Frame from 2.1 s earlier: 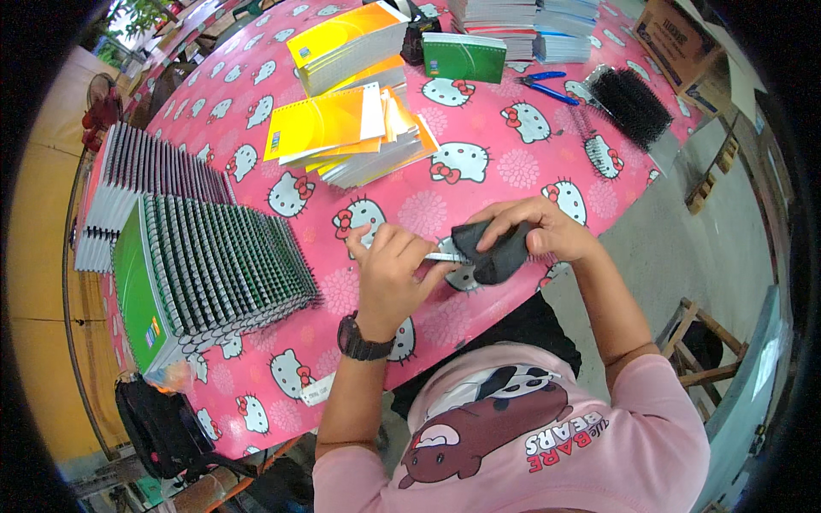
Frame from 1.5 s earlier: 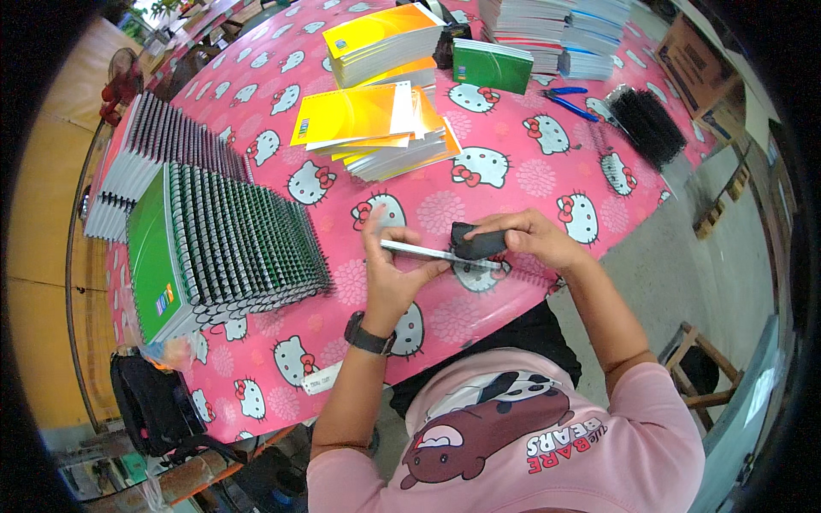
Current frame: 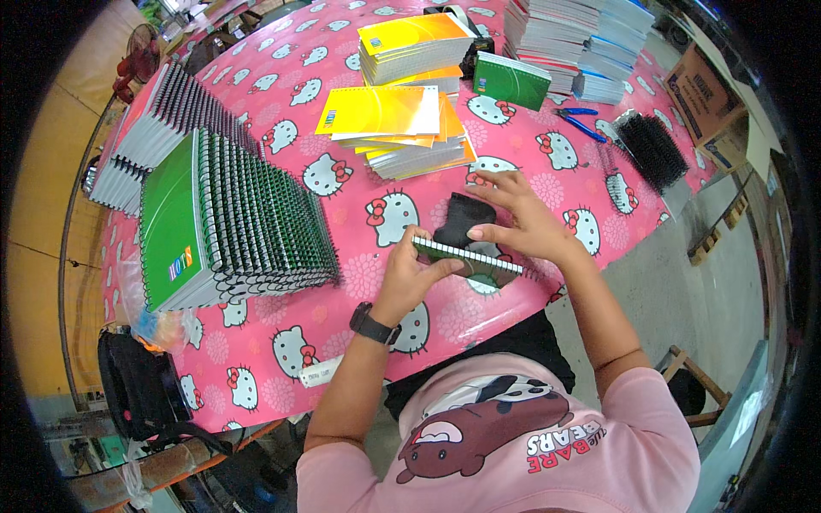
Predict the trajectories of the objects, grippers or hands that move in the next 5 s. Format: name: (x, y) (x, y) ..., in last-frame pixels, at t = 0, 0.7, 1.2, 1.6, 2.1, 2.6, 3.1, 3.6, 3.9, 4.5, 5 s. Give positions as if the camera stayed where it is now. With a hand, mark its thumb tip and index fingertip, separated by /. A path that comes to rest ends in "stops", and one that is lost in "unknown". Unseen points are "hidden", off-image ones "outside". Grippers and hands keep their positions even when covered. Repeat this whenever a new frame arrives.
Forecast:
green notebook: (467, 262) (436, 272) (294, 316) (192, 207) (181, 213) (184, 216) (184, 216) (171, 217) stops
green notebook: (511, 83) (511, 83) (511, 83) (511, 83) (511, 83) (511, 83) (511, 83) (498, 79) (502, 85) (457, 249) (429, 250)
black spiral coil: (472, 256) (457, 269) (382, 313) (224, 185) (217, 191) (220, 195) (221, 197) (200, 199) stops
left hand: (459, 265)/(434, 246) (431, 274)/(414, 266) (354, 321)/(237, 265) (149, 256)/(134, 241) (126, 292)/(142, 230) (137, 287)/(147, 228) (135, 286)/(146, 226) (183, 453)/(142, 415) (354, 358)/(329, 335) (490, 253)/(506, 229) (462, 260)/(473, 246)
right hand: (474, 235)/(470, 186) (428, 286)/(435, 258) (292, 224)/(283, 179) (188, 117)/(199, 122) (190, 112)/(189, 131) (197, 123)/(191, 143) (194, 123)/(187, 143) (504, 67)/(508, 57) (533, 87)/(542, 87) (511, 251)/(513, 240) (621, 157)/(626, 151)

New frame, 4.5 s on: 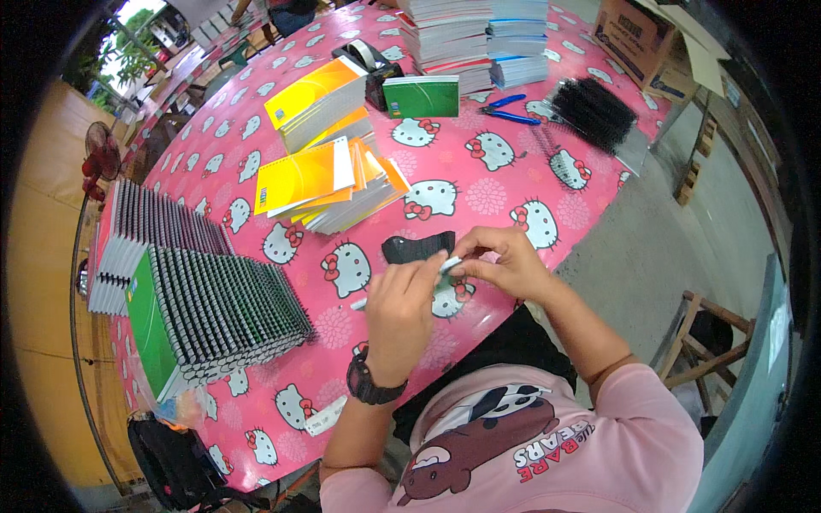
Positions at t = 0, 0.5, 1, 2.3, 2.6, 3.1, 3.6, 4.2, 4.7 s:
black half-round pad: (418, 249) (418, 249) (418, 249) (452, 233) (452, 235) (441, 255) (425, 261) (400, 264) (419, 242)
green notebook: (408, 282) (382, 290) (377, 291) (384, 299) (384, 293) (389, 294) (393, 294) (404, 289) (398, 289)
black spiral coil: (562, 159) (568, 160) (462, 264) (458, 309) (458, 301) (461, 292) (448, 297) (417, 286) (392, 280)
left hand: (434, 280)/(441, 254) (413, 292)/(419, 277) (415, 292)/(415, 271) (445, 311)/(428, 289) (411, 303)/(397, 289) (412, 299)/(398, 292) (401, 298)/(357, 267) (404, 292)/(373, 281) (404, 290)/(376, 279)
right hand: (457, 271)/(457, 259) (563, 131)/(567, 123) (454, 276)/(443, 264) (456, 258)/(443, 215) (459, 263)/(447, 233) (452, 275)/(438, 268) (429, 272)/(416, 266) (401, 277)/(394, 259) (400, 282)/(383, 238)

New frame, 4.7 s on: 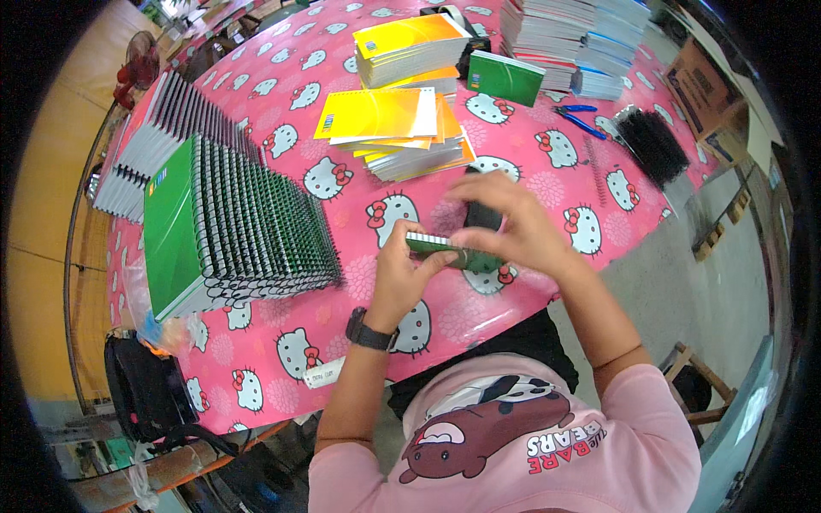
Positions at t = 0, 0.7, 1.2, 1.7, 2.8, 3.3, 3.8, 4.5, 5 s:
green notebook: (454, 253) (417, 284) (110, 262) (172, 224) (165, 226) stops
green notebook: (504, 80) (504, 80) (504, 80) (504, 80) (505, 80) (505, 156) (426, 274) (422, 274) (422, 282)
black spiral coil: (449, 242) (302, 194) (87, 146) (149, 238) hidden hidden hidden hidden hidden
black spiral coil: (597, 172) (597, 172) (597, 172) (597, 172) (597, 172) (597, 172) (592, 178) (509, 264) (512, 282)
left hand: (451, 257)/(424, 238) (435, 284)/(413, 270) (88, 295)/(50, 290) (141, 262)/(141, 231) (356, 451)/(351, 401) (509, 229)/(513, 182) (455, 279)/(459, 263) (460, 280)/(458, 268) (483, 291)/(472, 275)
right hand: (458, 246)/(452, 197) (427, 297)/(424, 276) (193, 93)/outside (180, 130)/(181, 139) (529, 83)/(540, 84) (542, 172)/(549, 168) (593, 160)/(595, 145) (508, 269)/(493, 255) (483, 240)/(462, 203)

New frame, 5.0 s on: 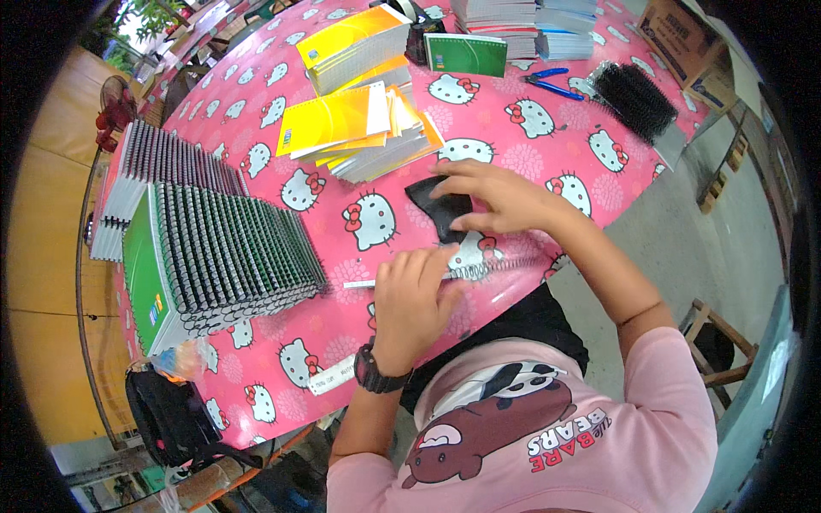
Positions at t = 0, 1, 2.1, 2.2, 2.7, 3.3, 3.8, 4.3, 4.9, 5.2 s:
black half-round pad: (441, 205) (470, 235) (415, 241) (415, 240) (432, 208) stops
green notebook: (400, 280) (413, 274) (416, 263) (420, 268) (404, 260) (399, 277) (362, 308) (201, 404) (159, 258) (159, 249)
black spiral coil: (494, 267) (486, 272) (444, 262) (426, 263) (426, 262) (426, 260) (381, 290) (276, 361) (184, 226) (184, 223)
left hand: (465, 280)/(451, 265) (436, 279)/(423, 268) (419, 267)/(383, 256) (423, 269)/(388, 257) (422, 257)/(396, 247) (404, 272)/(385, 267) (388, 288)/(368, 283) (281, 365)/(176, 348) (124, 322)/(132, 276) (122, 324)/(126, 279)
right hand: (461, 227)/(433, 193) (492, 249)/(465, 239) (436, 254)/(419, 237) (435, 246)/(415, 234) (413, 270)/(395, 237) (399, 287)/(400, 258) (389, 308)/(376, 288) (159, 313)/(147, 273) (152, 162)/(155, 179) (155, 162)/(155, 168)

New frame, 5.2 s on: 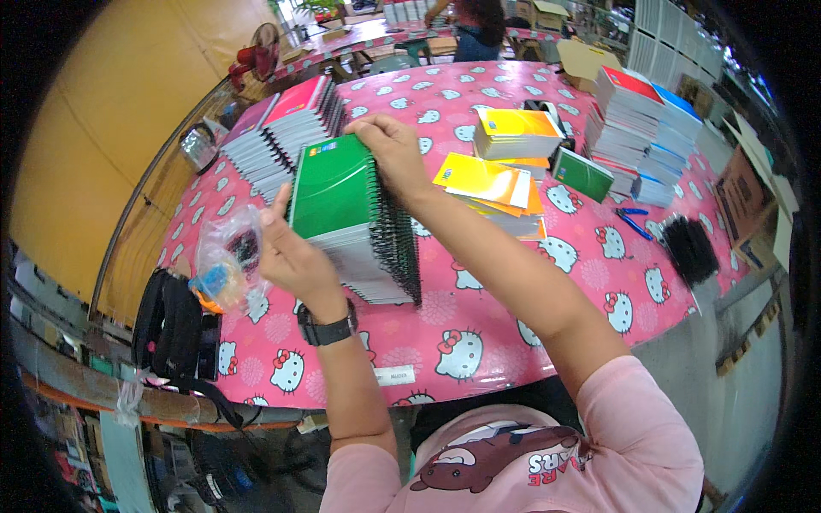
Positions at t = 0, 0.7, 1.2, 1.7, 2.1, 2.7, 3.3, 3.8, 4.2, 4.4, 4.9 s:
black half-round pad: (539, 270) (539, 270) (539, 270) (539, 270) (539, 270) (539, 270) (539, 270) (539, 270) (539, 270) (522, 282) (564, 262)
green notebook: (582, 174) (580, 179) (588, 190) (585, 185) (595, 182) (535, 302) (521, 311) (510, 332) (510, 326) (507, 327) (511, 278)
white punched sheet: hidden hidden (556, 161) (556, 161) (563, 163) (545, 266) (540, 272) (533, 275) (511, 309) hidden hidden
left hand: (261, 213)/(277, 187) (394, 382)/(368, 364) (537, 287)/(540, 267) (515, 293)/(518, 275) (511, 286)/(512, 269) (496, 321)/(476, 276) (490, 308)/(489, 287) (486, 324)/(490, 315) (488, 315)/(490, 302) (488, 323)/(491, 307) (488, 285)/(482, 272)
right hand: (357, 124)/(347, 128) (595, 186)/(603, 189) (607, 195)/(614, 193) (601, 191)/(607, 192) (609, 188)/(616, 186) (557, 310)/(558, 299) (553, 286)/(580, 260) (544, 284)/(563, 249) (508, 304)/(496, 281) (498, 285)/(493, 257) (559, 267)/(562, 250)

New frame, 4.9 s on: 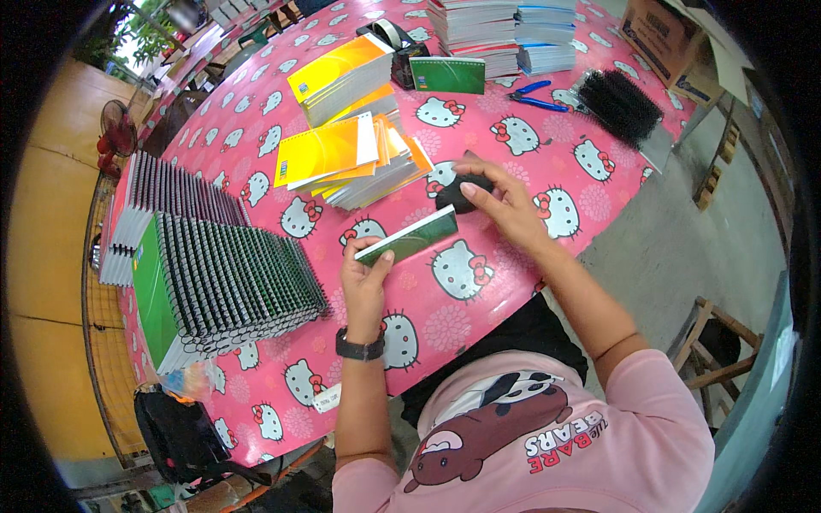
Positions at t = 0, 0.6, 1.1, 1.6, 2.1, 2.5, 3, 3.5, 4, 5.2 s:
small bunch of black spiral coils: hidden hidden (587, 117) (570, 157) (561, 152) (574, 156) (565, 143) (576, 153) (569, 148) (563, 157)
left hand: (390, 254)/(377, 244) (418, 241)/(417, 222) (416, 244)/(417, 227) (422, 249)/(421, 234) stops
right hand: (460, 198)/(456, 175) (512, 137)/(514, 128) (595, 135)/(595, 116) (575, 135)/(581, 133) (534, 154)/(535, 137) (572, 113)/(570, 121) (531, 142)/(537, 129) (554, 134)/(550, 138) (570, 166)/(560, 151) (554, 150)/(569, 145)

